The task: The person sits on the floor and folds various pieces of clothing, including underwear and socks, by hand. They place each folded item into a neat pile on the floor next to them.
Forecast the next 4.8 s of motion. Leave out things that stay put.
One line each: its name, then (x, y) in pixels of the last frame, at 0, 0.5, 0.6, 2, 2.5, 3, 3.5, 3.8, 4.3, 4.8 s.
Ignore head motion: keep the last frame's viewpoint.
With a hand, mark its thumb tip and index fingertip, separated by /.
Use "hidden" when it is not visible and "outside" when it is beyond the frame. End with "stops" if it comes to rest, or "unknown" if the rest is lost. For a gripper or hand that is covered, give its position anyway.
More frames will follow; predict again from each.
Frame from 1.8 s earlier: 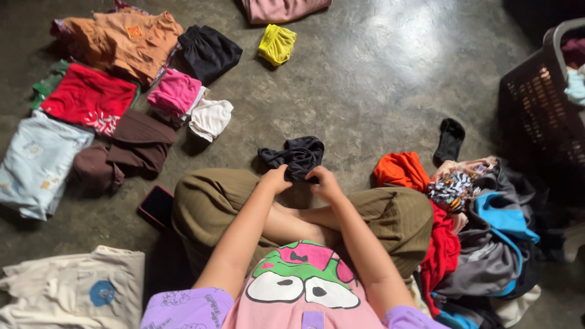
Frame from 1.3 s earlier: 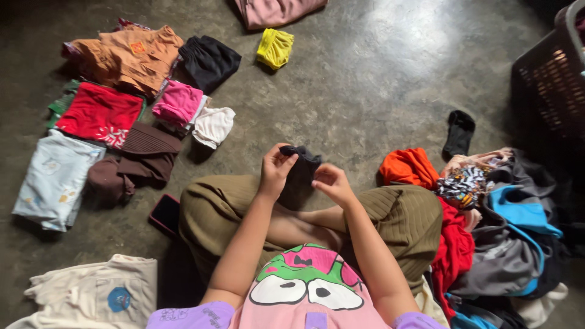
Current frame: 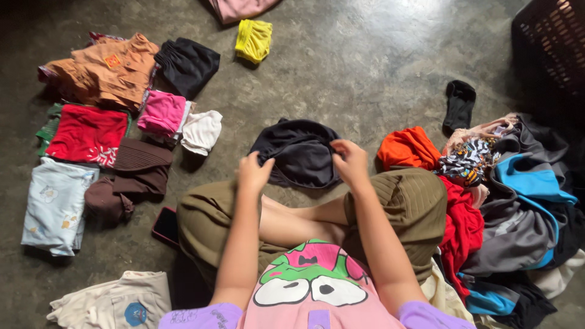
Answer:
dark navy underwear: (298, 154) (301, 154) (294, 155) (329, 177) (318, 167) (296, 147) (320, 179) (299, 139) (284, 160) (285, 173)
left hand: (272, 159)/(255, 147) (278, 166)/(265, 154) (275, 168)/(266, 159) (273, 184)/(278, 179) (255, 180)/(258, 180) (234, 158)/(234, 152) (224, 158)/(220, 153) (223, 143)/(219, 140) (204, 144)/(201, 143) (178, 171)/(175, 171)
right hand: (336, 155)/(334, 143) (328, 162)/(333, 152) (319, 164)/(322, 156) (400, 183)/(380, 189) (407, 135)/(400, 134) (356, 166)/(359, 155) (400, 155)/(396, 156) (375, 171)/(375, 167) (393, 177)/(394, 177) (412, 175)/(423, 167)

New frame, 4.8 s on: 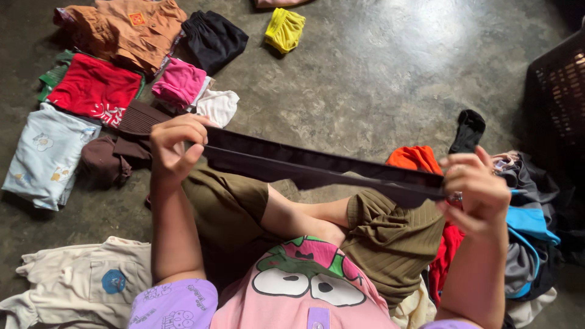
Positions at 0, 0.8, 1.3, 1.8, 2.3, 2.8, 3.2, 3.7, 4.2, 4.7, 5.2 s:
dark navy underwear: (315, 168) (331, 108) (325, 150) (331, 131) (323, 148) (322, 154) (321, 138) (325, 141) (346, 90) (332, 125) (337, 128)
left hand: (206, 144)/(202, 143) (282, 111)/(286, 108) (271, 119)/(277, 116) (284, 102)/(290, 99) (272, 154)/(278, 155) (312, 169)/(320, 155) (310, 138)/(303, 126) (313, 130)/(307, 118) (314, 105)/(319, 90) (320, 145)/(313, 138) (322, 129)/(315, 131)
right hand: (437, 195)/(449, 189) (381, 131)/(375, 126) (406, 135)/(400, 127) (382, 118)/(377, 111) (370, 173)/(365, 166) (327, 172)/(328, 164) (329, 142)/(342, 141) (338, 137)/(350, 125) (359, 105)/(365, 95) (342, 150)/(346, 146) (336, 157)/(349, 126)

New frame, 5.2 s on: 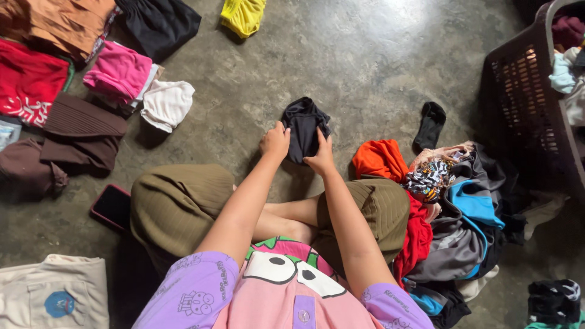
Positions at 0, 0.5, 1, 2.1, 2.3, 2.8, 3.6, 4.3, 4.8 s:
dark navy underwear: (305, 128) (298, 129) (296, 128) (286, 147) (287, 151) (287, 163) (233, 88) (172, 103) (170, 100)
left hand: (289, 129)/(282, 129) (278, 142)/(273, 138) (281, 159)/(283, 153) (269, 137)/(262, 130) (270, 148)/(258, 138) (283, 162)/(282, 140) (219, 93)/(203, 71) (156, 114)/(143, 111) (159, 118)/(143, 117)
right hand: (304, 159)/(317, 126) (306, 151)/(319, 124) (307, 164)/(305, 155) (301, 154)/(305, 147) (305, 152)/(316, 142) (298, 162)/(298, 148) (299, 157)/(298, 148) (301, 159)/(299, 151) (309, 156)/(308, 146)

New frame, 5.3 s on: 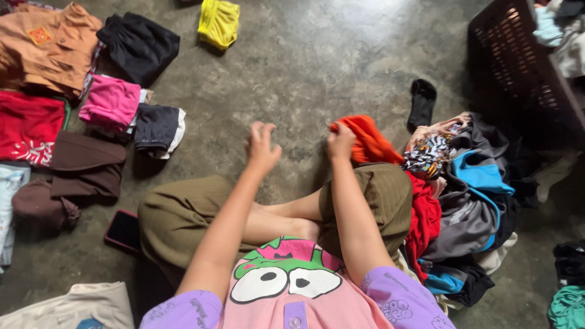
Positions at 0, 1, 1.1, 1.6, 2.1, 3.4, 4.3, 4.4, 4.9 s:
bright orange shorts: (366, 140) (259, 174) (260, 176) (261, 178) (284, 152) (304, 174) (295, 197) (300, 192) (279, 129)
left hand: (276, 146)/(270, 125) (259, 163)/(244, 148) (253, 162)/(244, 150) (232, 139)/(239, 137) (244, 127)/(254, 117) (247, 86)/(257, 74) (295, 99)/(291, 77) (292, 93)/(284, 73) (271, 131)/(280, 114)
right hand: (334, 131)/(332, 124) (277, 179)/(271, 172) (280, 173)/(275, 164) (294, 160)/(296, 150) (324, 150)/(313, 138) (369, 86)/(371, 82) (337, 123)/(352, 97) (329, 109)/(341, 88) (327, 118)/(317, 101)

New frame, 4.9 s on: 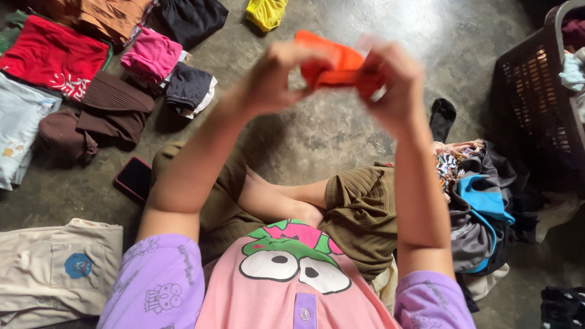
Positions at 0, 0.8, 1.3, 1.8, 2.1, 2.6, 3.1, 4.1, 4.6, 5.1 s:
bright orange shorts: (334, 66) (300, 120) (306, 127) (228, 3) outside outside (194, 15) stops
striped patterned garment: (448, 170) (448, 170) (448, 170) (448, 170) (448, 170) (448, 170) (448, 170) (467, 169) (304, 135) (289, 123)
left hand: (313, 86)/(328, 68) (294, 106)/(285, 85) (296, 136)/(283, 129) (224, 40)/(206, 19) (198, 21)/outside (212, 43)/(207, 35) (261, 94)/(260, 72) (339, 147)/(345, 133) (267, 107)/(285, 110) (256, 99)/(237, 80)
right hand: (365, 87)/(362, 64) (321, 119)/(331, 93) (312, 147)/(321, 138) (271, 29)/outside (236, 0)/outside (241, 22)/(234, 7) (267, 102)/(261, 84) (427, 150)/(431, 145) (328, 167)/(331, 169) (335, 136)/(348, 120)

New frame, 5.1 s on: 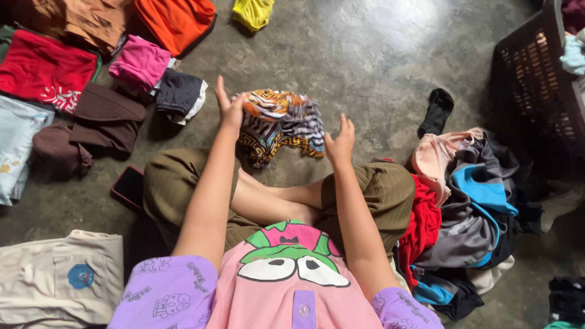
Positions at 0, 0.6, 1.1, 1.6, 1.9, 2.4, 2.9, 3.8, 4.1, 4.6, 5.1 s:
striped patterned garment: (279, 123) (299, 139) (293, 148) (287, 141) (301, 147) (294, 156) (313, 55) (302, 118) (302, 114) (308, 133) (307, 125)
left hand: (245, 99)/(224, 80) (297, 151)/(294, 135) (273, 121)/(268, 118) (256, 110)/(243, 108) (278, 127)/(268, 121) (264, 143)/(252, 143) (232, 47)/(210, 7) (255, 96)/(246, 77) (273, 130)/(276, 121) (304, 121)/(293, 109) (299, 101)/(287, 80)
right hand: (327, 133)/(340, 116) (333, 139)/(345, 125) (317, 130)/(321, 128) (323, 127)/(329, 130) (348, 128)/(347, 123) (343, 122)/(344, 120) (419, 57)/(428, 50) (353, 108)/(359, 95) (315, 144)/(316, 131) (330, 133)/(350, 128) (338, 121)/(350, 107)

